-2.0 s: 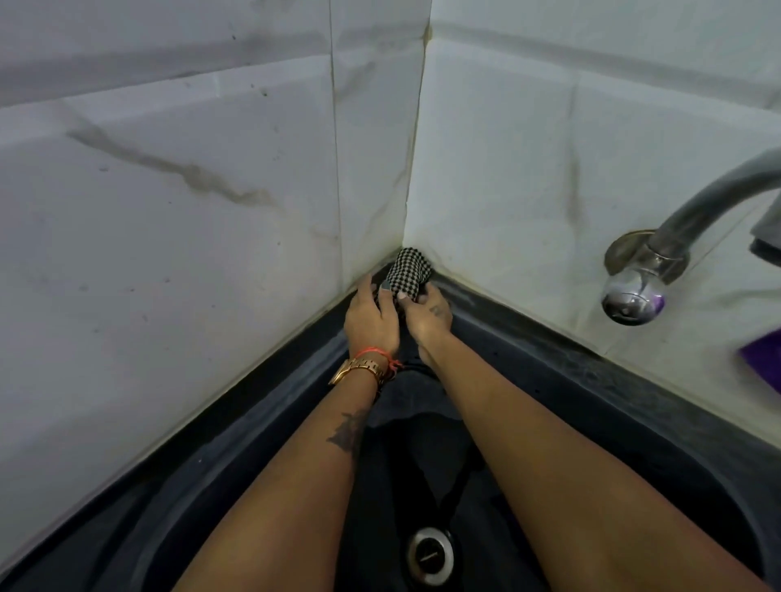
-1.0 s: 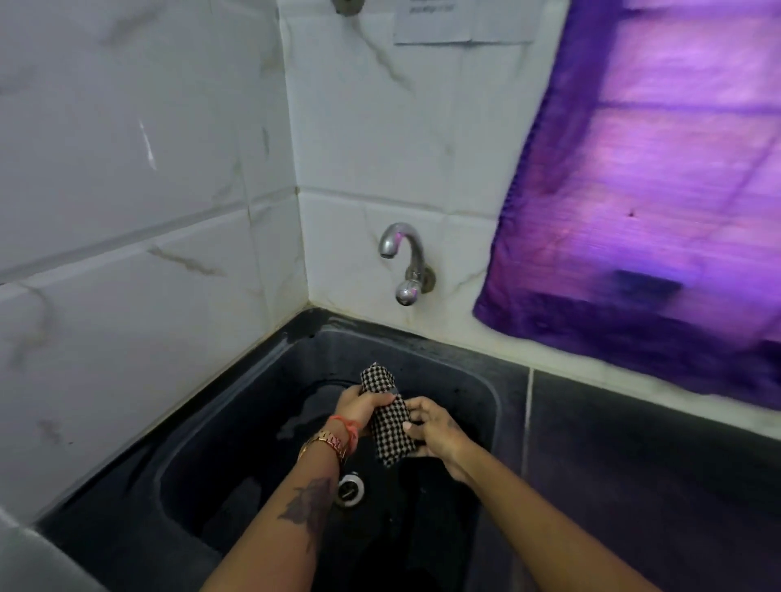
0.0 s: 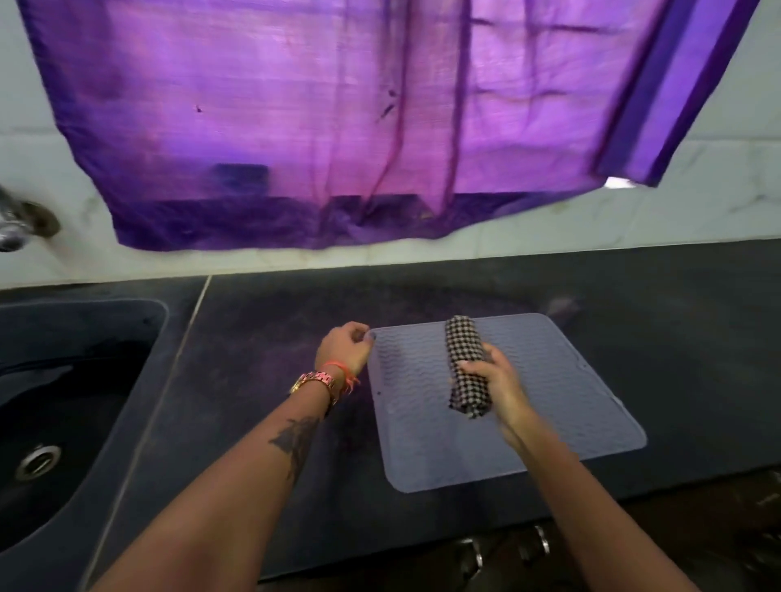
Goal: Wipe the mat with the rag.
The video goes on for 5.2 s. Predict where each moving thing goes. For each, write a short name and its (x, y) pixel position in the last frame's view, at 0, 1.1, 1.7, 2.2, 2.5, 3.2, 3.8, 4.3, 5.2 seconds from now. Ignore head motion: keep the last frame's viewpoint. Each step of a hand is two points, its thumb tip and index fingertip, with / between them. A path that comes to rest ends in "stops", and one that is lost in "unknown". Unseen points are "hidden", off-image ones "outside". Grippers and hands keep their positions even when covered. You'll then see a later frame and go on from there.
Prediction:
black-and-white checkered rag: (467, 365) (553, 363) (555, 336) (548, 330) (546, 326) (549, 315) (532, 312) (539, 315) (545, 331)
left hand: (373, 331)/(370, 330) (388, 374)/(337, 351) (380, 376)/(339, 351) stops
right hand: (459, 367)/(462, 350) (541, 353)/(537, 348) (551, 347)/(561, 331) (543, 342)/(550, 326) (543, 336)/(553, 323) (546, 317)/(550, 307) (530, 319)/(537, 309) (539, 321)/(542, 316) (536, 335)/(546, 328)

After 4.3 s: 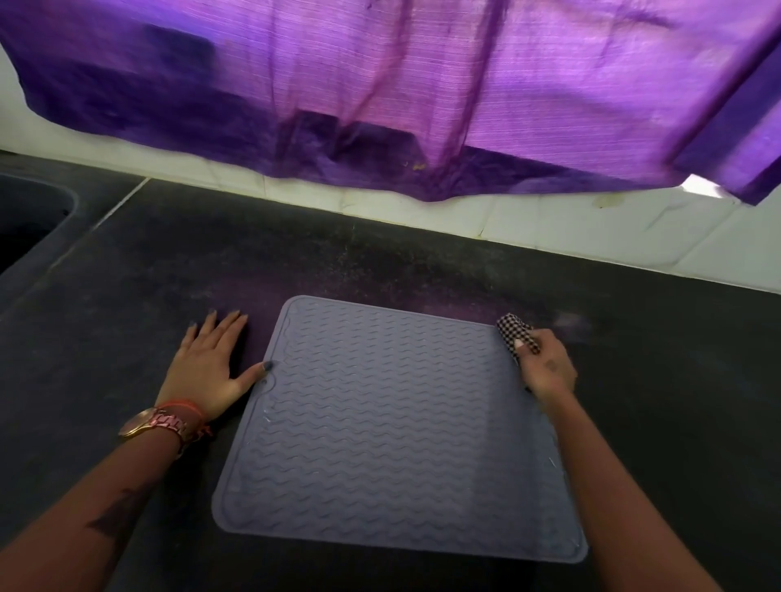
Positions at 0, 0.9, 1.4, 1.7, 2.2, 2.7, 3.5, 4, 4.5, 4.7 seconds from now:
black-and-white checkered rag: (519, 338) (516, 362) (471, 331) (469, 325) (403, 317) (333, 317) (309, 316) (309, 319) (310, 338) (314, 311)
right hand: (517, 344)/(525, 339) (503, 362)/(522, 356) (461, 332)/(475, 318) (459, 337)/(482, 325) (393, 329)/(417, 312) (319, 312)/(334, 296) (296, 311)/(298, 291) (313, 319)/(295, 305) (298, 338)/(284, 327) (299, 299)/(301, 286)

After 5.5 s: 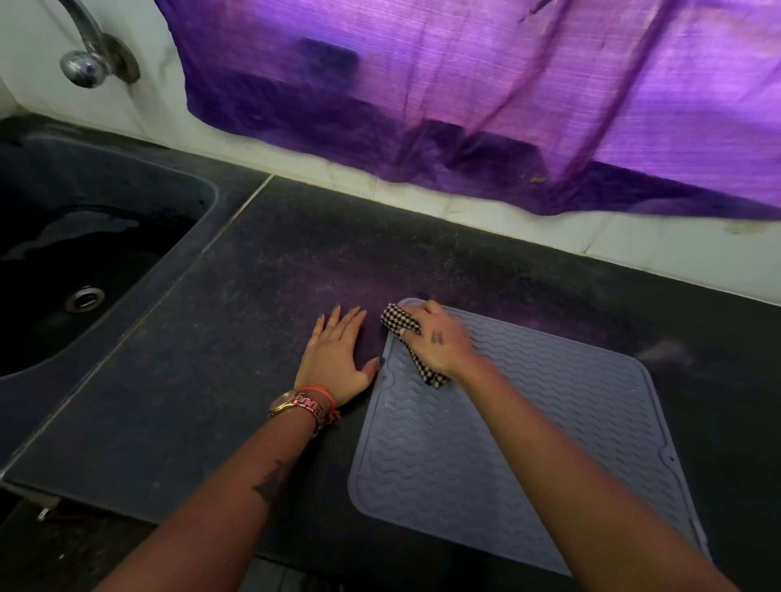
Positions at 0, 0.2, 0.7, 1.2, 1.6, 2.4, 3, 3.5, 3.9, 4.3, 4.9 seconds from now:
black-and-white checkered rag: (409, 339) (416, 364) (425, 328) (412, 369) (418, 326) (434, 328) (429, 385) (402, 405) (411, 397) (415, 420) (376, 423)
right hand: (401, 325)/(404, 300) (401, 353)/(393, 336) (424, 298)/(419, 287) (395, 361)/(396, 326) (402, 325)/(411, 297) (416, 319)/(424, 287) (407, 391)/(400, 345) (394, 423)/(389, 372) (401, 412)/(408, 366) (395, 415)/(394, 374) (373, 444)/(354, 414)

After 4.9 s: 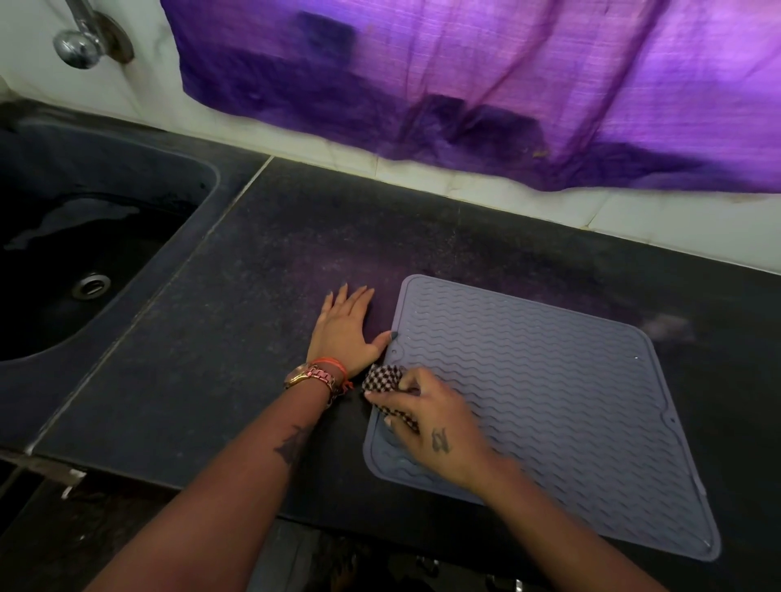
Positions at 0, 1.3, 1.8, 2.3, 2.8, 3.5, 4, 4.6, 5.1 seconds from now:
black-and-white checkered rag: (388, 392) (394, 404) (396, 397) (416, 409) (393, 439) (389, 444) (386, 415) (437, 392) (402, 454)
right hand: (386, 412)/(366, 384) (405, 423)/(381, 374) (402, 412)/(383, 372) (406, 406)/(394, 362) (400, 453)/(373, 412) (392, 462)/(371, 415) (390, 414)/(371, 390) (432, 360)/(417, 343) (374, 439)/(372, 400)

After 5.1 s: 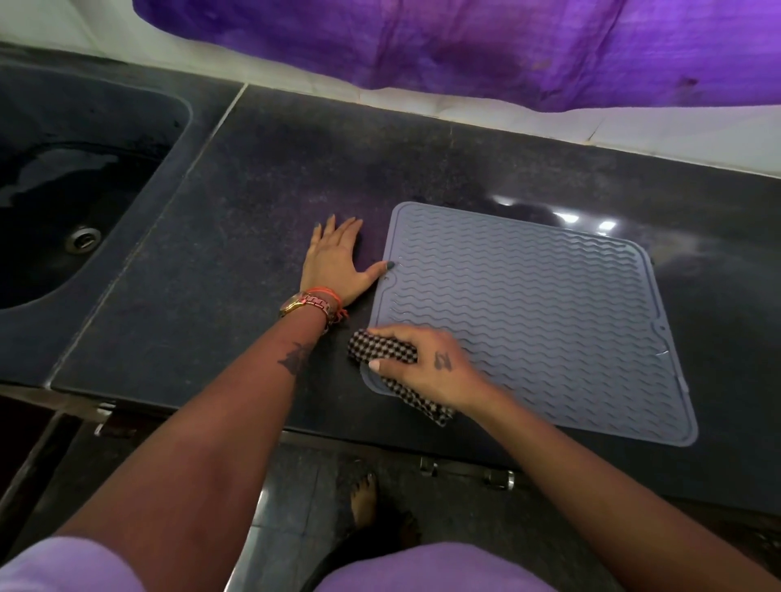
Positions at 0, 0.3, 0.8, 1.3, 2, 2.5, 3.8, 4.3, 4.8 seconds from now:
black-and-white checkered rag: (397, 370) (434, 381) (414, 385) (426, 381) (476, 397) (615, 396) (632, 378) (669, 358) (647, 365)
left hand: (389, 258)/(356, 215) (389, 260)/(357, 215) (389, 260)/(348, 220) (389, 260)/(345, 225) (389, 260)/(339, 232) (384, 262)/(347, 237) (382, 263)/(357, 251) (383, 263)/(359, 252) (388, 263)/(361, 246)
right hand: (369, 357)/(366, 324) (403, 370)/(385, 345) (386, 378)/(377, 359) (425, 385)/(406, 359) (480, 402)/(456, 374) (611, 399)/(599, 368) (641, 369)/(655, 339) (651, 366)/(684, 364) (667, 342)/(684, 324)

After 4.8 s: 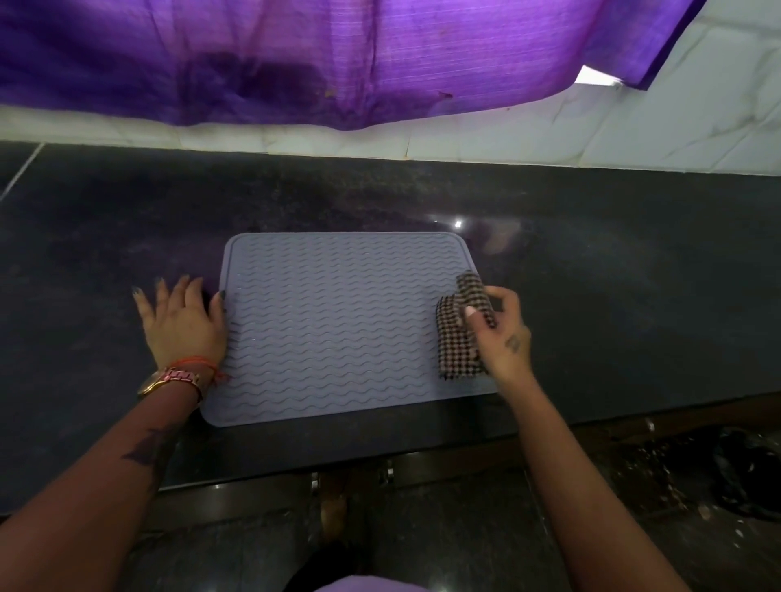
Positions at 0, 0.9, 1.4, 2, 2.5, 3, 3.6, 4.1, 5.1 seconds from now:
black-and-white checkered rag: (464, 330) (468, 320) (422, 314) (431, 308) (477, 312) (379, 331) (467, 310) (445, 286) (463, 264)
left hand: (219, 295)/(192, 285) (226, 295)/(209, 272) (268, 303)/(246, 273) (317, 297)/(294, 264) stops
right hand: (470, 306)/(481, 288) (468, 307)/(476, 287) (421, 318)/(431, 294) (427, 320)/(447, 292) (473, 297)/(484, 279) (374, 325)/(386, 301) (447, 302)/(479, 292) (431, 277)/(440, 266) (457, 262)/(473, 256)

